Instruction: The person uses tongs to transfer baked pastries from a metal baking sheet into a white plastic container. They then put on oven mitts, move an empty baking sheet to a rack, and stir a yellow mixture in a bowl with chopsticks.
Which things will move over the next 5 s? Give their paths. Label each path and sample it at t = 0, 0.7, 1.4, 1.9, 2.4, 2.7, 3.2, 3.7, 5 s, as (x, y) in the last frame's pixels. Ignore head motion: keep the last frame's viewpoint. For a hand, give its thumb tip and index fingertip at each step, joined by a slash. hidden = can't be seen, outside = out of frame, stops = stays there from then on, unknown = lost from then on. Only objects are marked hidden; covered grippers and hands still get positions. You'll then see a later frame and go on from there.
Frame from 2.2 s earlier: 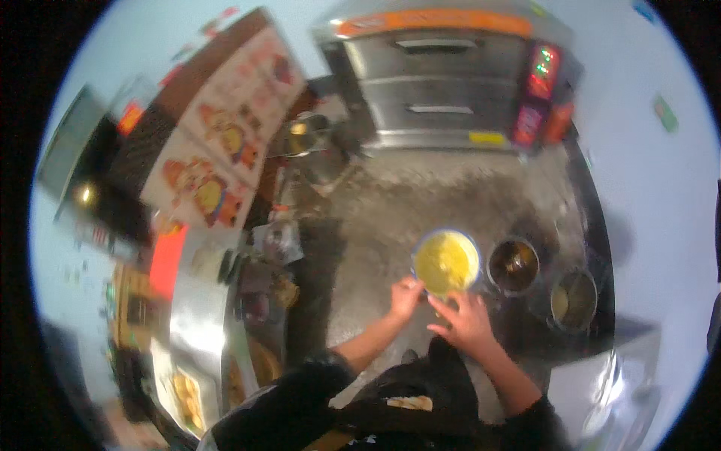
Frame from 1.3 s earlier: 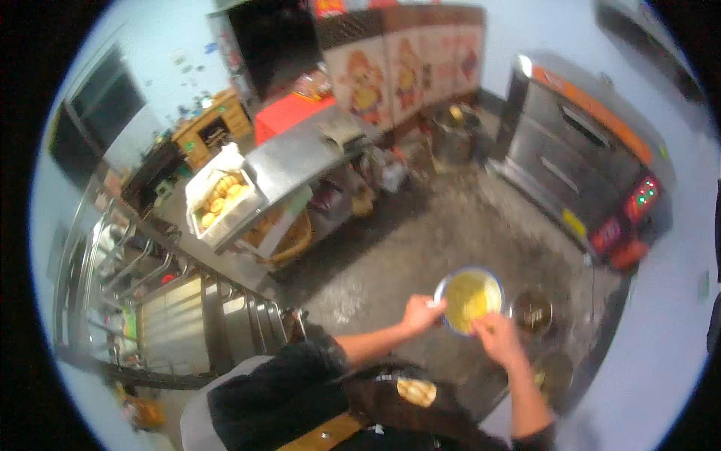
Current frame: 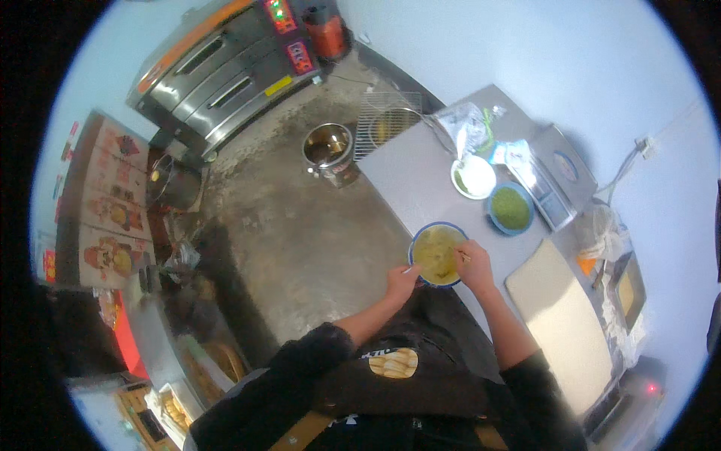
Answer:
blue-rimmed enamel bowl of yellow mixture: (438, 254) (461, 261) (469, 260) stops
wooden chopsticks: (457, 254) (469, 262) (479, 265) (483, 275) (469, 253) (479, 258) (476, 261) (476, 268) (470, 246)
left hand: (418, 264)/(420, 272) (440, 261)/(429, 268) (447, 259)/(439, 270) (449, 258)/(441, 267) stops
right hand: (459, 253)/(458, 250) (468, 263)/(466, 260) (478, 261)/(475, 254) (480, 274)/(481, 272) (464, 256)/(461, 251) (477, 256)/(473, 251) (474, 262)/(474, 259) (476, 265)/(474, 261) (477, 252)/(472, 248)

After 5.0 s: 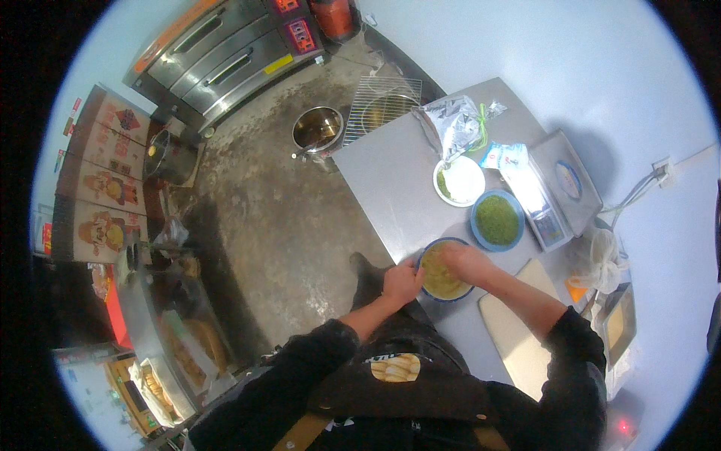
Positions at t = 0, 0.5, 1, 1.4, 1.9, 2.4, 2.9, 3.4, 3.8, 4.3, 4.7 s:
wooden chopsticks: (443, 259) (469, 274) (458, 261) (459, 266) (444, 271) (444, 274) (444, 279) (445, 284) (469, 279) (454, 294) (433, 288)
right hand: (451, 267)/(446, 261) (478, 277)/(478, 276) (458, 264)/(457, 263) (456, 277)/(455, 275) (449, 281)/(447, 277) (448, 275)/(448, 273) (453, 279)/(453, 279) (456, 283)/(456, 283) (468, 280)/(468, 282) (452, 292)/(452, 292) (440, 289)/(438, 288)

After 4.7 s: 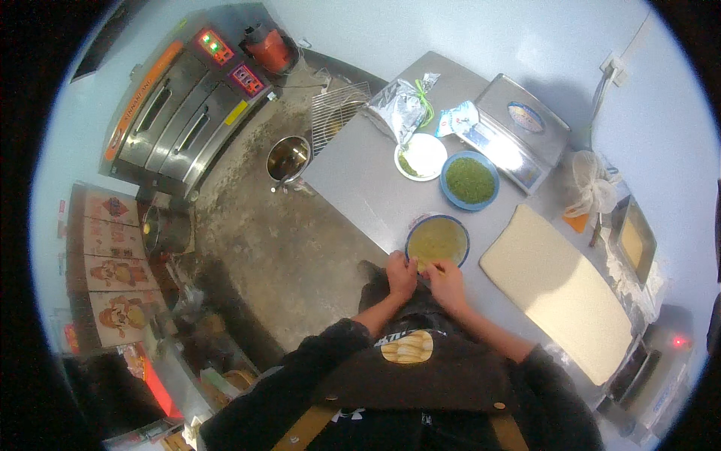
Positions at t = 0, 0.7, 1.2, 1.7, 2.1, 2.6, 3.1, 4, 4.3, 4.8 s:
blue-rimmed enamel bowl of yellow mixture: (437, 245) (424, 234) (393, 221) (338, 222) (329, 223) (333, 227) (342, 222) (360, 216) (357, 217) (355, 210)
wooden chopsticks: (428, 264) (437, 252) (391, 219) (353, 225) (318, 260) (324, 204) (356, 207) (348, 217) (352, 210) (358, 229)
left hand: (414, 257)/(407, 265) (399, 248)/(395, 256) (362, 241)/(361, 245) (315, 248)/(317, 255) (309, 255)/(312, 261) (311, 251)/(312, 259) (317, 248)/(319, 254) (332, 244)/(334, 248) (334, 245)/(333, 251) (332, 241)/(334, 242)
right hand: (435, 263)/(434, 263) (435, 253)/(432, 249) (397, 231)/(394, 229) (352, 237)/(342, 231) (323, 243)/(310, 237) (335, 213)/(326, 208) (354, 206)/(350, 204) (352, 221)/(347, 216) (358, 216)/(352, 211) (367, 227)/(356, 221)

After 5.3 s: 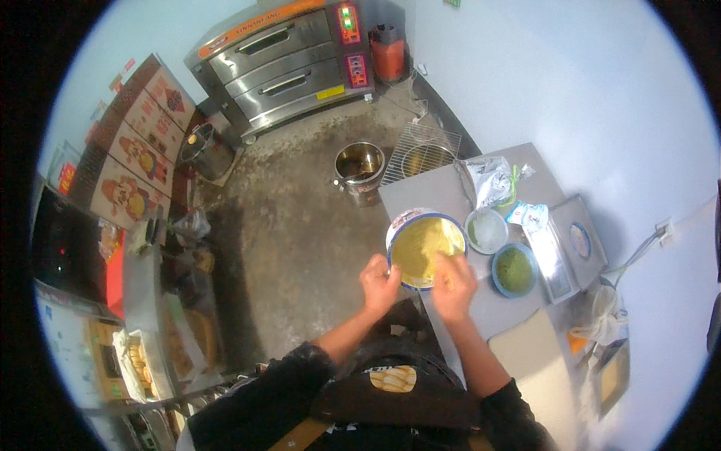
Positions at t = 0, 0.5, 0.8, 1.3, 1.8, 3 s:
blue-rimmed enamel bowl of yellow mixture: (426, 249) (426, 246) (434, 247) (444, 252) stops
wooden chopsticks: (438, 265) (456, 267) (447, 275) (453, 285) (447, 289) (455, 279)
left hand: (395, 265)/(393, 268) (398, 263)/(393, 266) (405, 262)/(400, 267) (415, 267)/(413, 267) (421, 270)/(415, 274) (421, 264)/(413, 269)
right hand: (435, 270)/(431, 263) (446, 278)/(445, 270) (446, 279)/(446, 273) (455, 280)/(453, 276) (460, 284)/(459, 282) (460, 277)/(458, 274)

